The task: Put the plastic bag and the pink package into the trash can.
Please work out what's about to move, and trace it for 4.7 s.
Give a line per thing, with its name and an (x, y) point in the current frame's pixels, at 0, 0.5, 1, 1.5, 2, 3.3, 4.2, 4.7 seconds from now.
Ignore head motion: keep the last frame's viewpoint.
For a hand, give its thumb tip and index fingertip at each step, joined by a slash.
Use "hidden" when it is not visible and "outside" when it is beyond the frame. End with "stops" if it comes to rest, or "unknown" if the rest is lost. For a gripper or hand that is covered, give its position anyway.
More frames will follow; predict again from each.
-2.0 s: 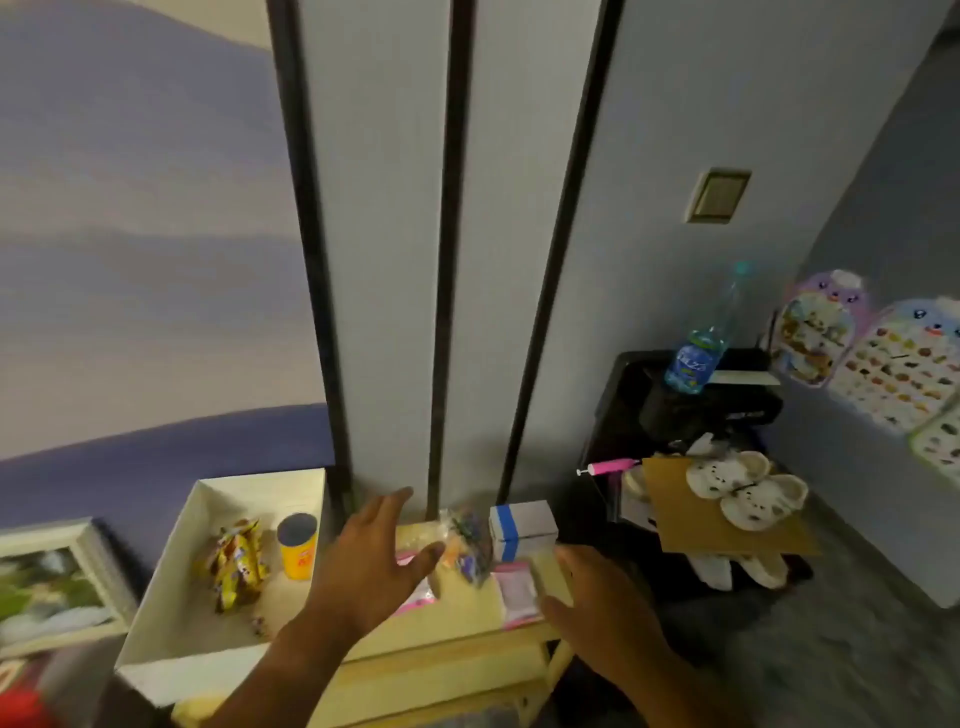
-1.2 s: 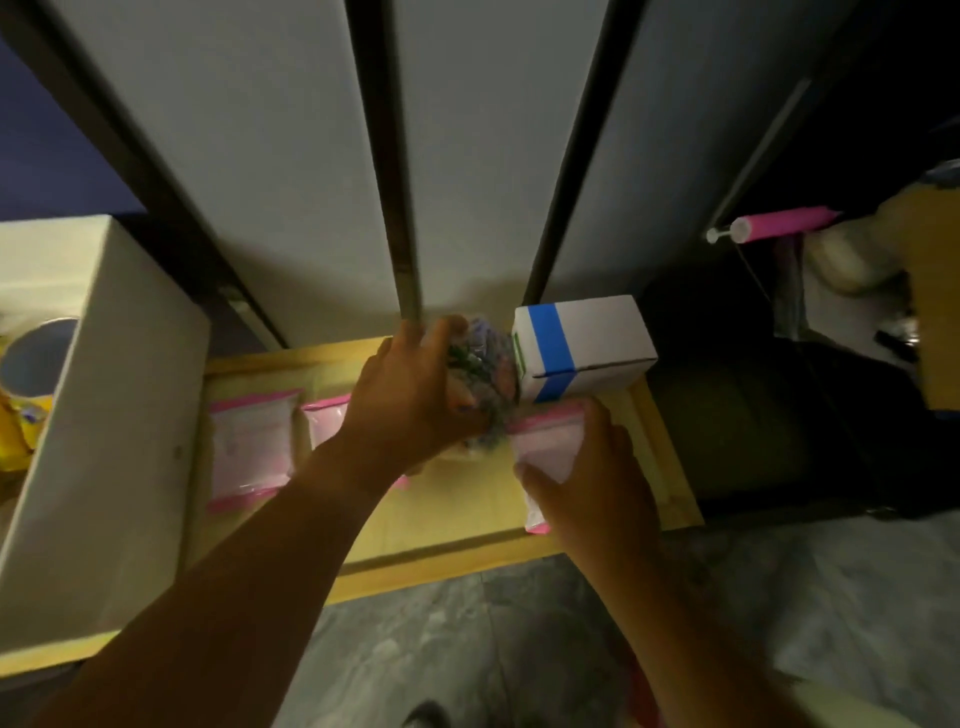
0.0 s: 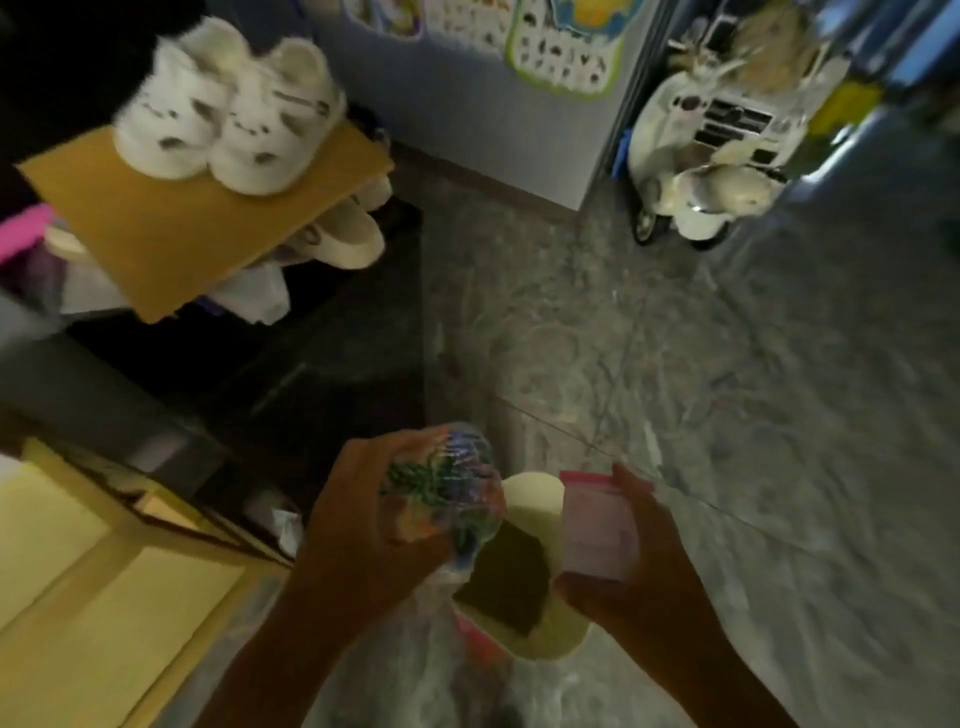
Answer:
clear plastic bag with colorful contents: (442, 492) (506, 531) (429, 556) hidden hidden hidden hidden hidden
pink package: (598, 528) (532, 546) (463, 572) hidden hidden hidden hidden hidden
pink package: outside outside outside outside outside (312, 556) (510, 562) hidden
pink package: outside outside outside outside outside (157, 594) (476, 537) hidden
left hand: (457, 552)/(430, 445) (531, 553)/(515, 493) (376, 486)/(341, 414) unknown
right hand: (555, 608)/(603, 474) (522, 593)/(543, 506) (440, 478)/(453, 405) outside outside (259, 667)/(294, 493) (515, 583)/(529, 523) (90, 623)/(91, 549)

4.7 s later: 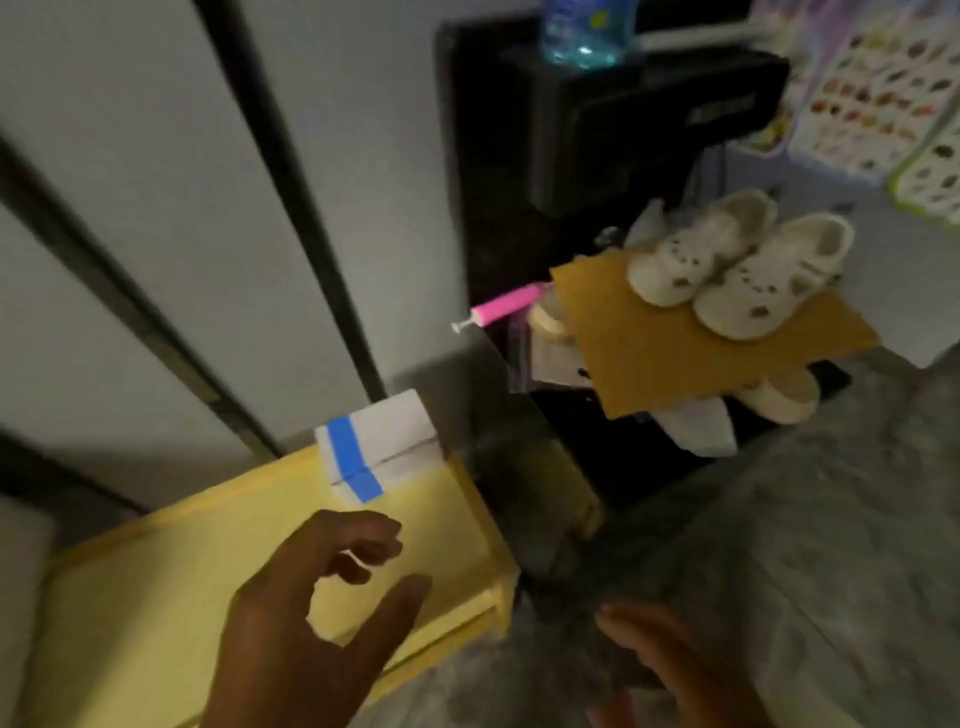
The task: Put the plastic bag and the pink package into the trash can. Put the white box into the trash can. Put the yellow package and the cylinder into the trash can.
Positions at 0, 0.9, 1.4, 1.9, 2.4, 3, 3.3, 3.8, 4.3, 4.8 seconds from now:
white box with blue stripe: (378, 444) (390, 449) (454, 524) outside outside outside stops
left hand: (436, 595)/(411, 544) (373, 491)/(342, 423) (426, 613)/(412, 445) outside outside outside/(758, 645) unknown
right hand: (604, 705)/(585, 620) (392, 495)/(412, 402) (458, 584)/(523, 442) outside outside outside/(925, 665) unknown

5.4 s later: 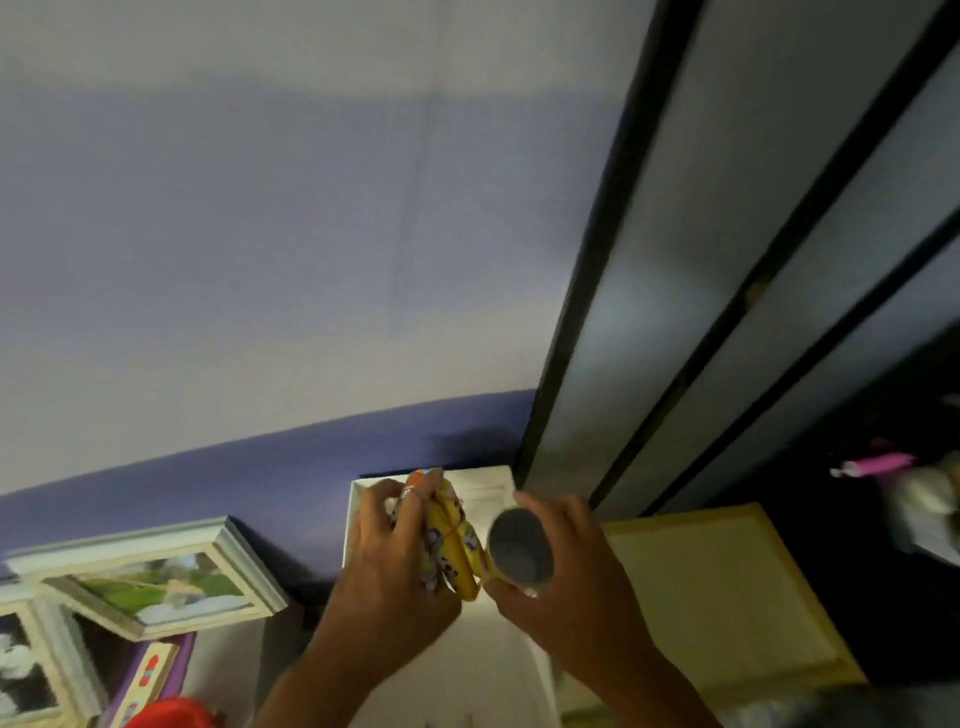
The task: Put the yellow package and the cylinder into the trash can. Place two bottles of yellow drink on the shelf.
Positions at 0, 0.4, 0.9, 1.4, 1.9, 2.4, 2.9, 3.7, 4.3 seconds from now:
yellow snack package: (449, 540) (956, 713) outside outside outside outside hidden hidden hidden
yellow cylinder with gray top: (519, 551) outside outside outside outside outside hidden hidden hidden
left hand: (461, 602)/(437, 479) outside/(956, 568) outside outside outside outside unknown
right hand: (478, 591)/(512, 498) outside outside outside outside outside unknown

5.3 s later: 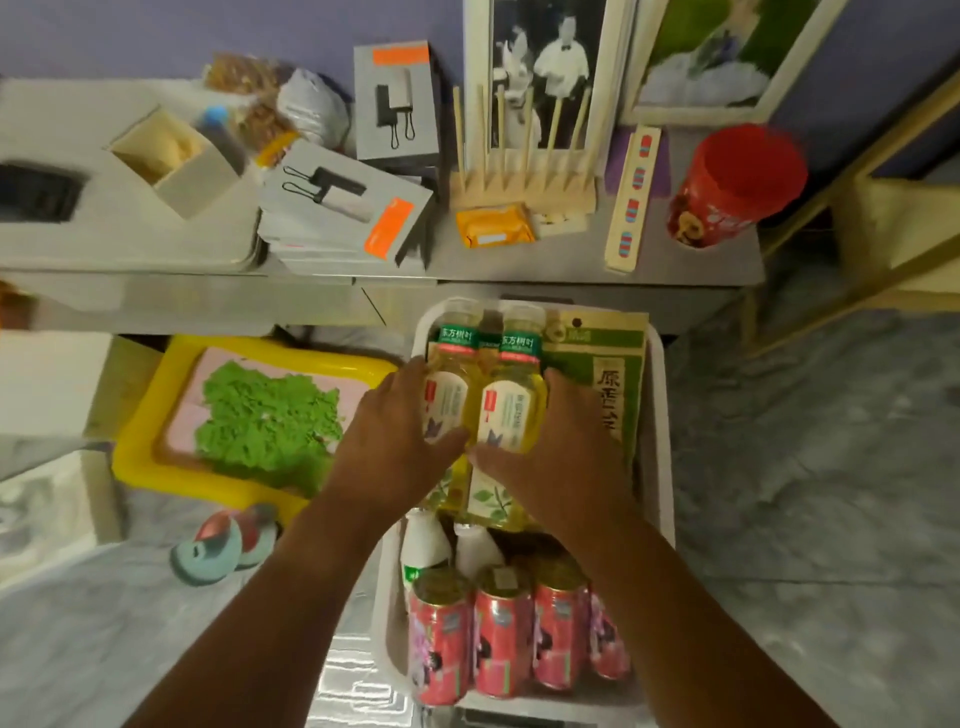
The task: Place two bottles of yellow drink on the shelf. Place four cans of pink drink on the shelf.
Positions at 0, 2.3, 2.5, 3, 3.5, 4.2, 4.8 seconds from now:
bottle of yellow drink: (449, 402) hidden outside outside outside outside outside
bottle of yellow drink: (507, 413) hidden outside outside outside outside outside

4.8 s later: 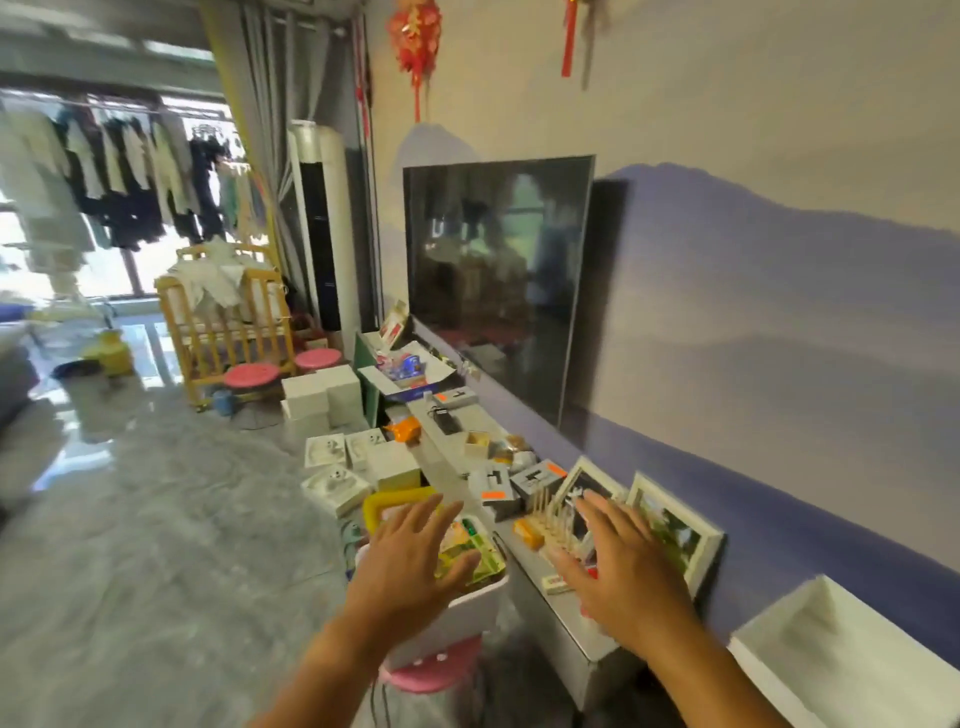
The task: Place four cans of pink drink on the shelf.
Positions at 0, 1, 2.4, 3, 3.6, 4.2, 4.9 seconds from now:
four-pack of pink cans: hidden (363, 474) (396, 560) (527, 512) (875, 697) outside outside
left hand: (482, 549)/(463, 493) (385, 436)/(398, 419) (379, 545)/(398, 522) (499, 505)/(521, 482) (834, 667)/(865, 635) outside outside
right hand: (553, 542)/(574, 491) (423, 452)/(454, 446) (390, 576)/(416, 575) (520, 554)/(556, 544) outside outside outside

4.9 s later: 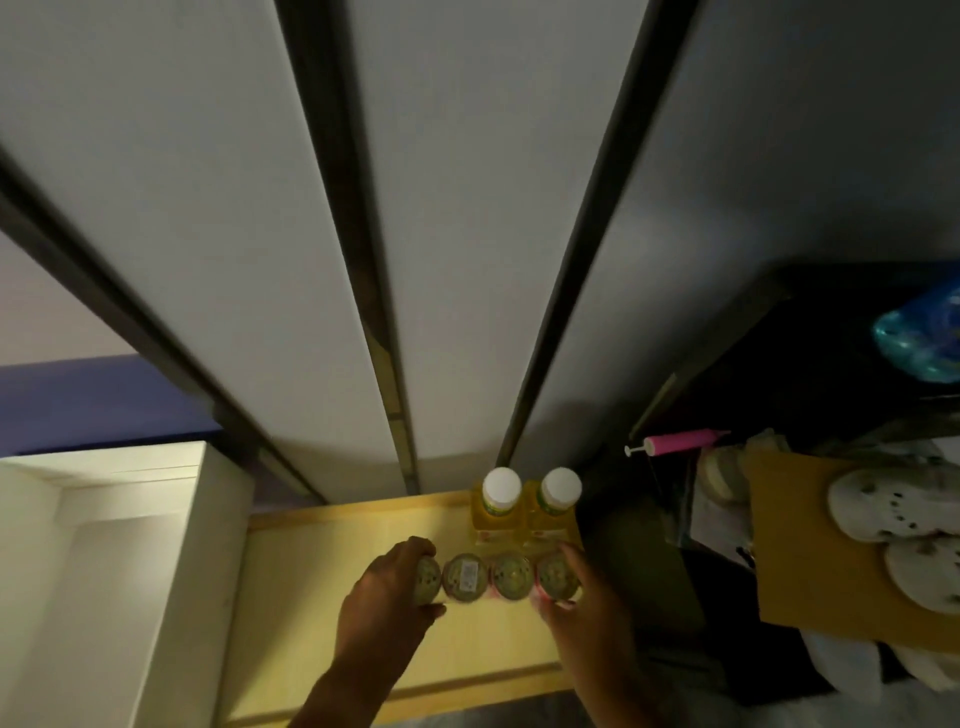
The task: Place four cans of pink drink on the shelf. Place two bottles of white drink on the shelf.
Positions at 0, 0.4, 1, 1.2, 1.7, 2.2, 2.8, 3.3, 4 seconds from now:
left hand: (447, 624)/(435, 557) (461, 618)/(446, 553) (452, 575)/(418, 515) (357, 568)/(310, 474) unknown
right hand: (530, 597)/(552, 549) (537, 593)/(559, 543) (561, 561)/(612, 501) (555, 501)/(605, 416) unknown

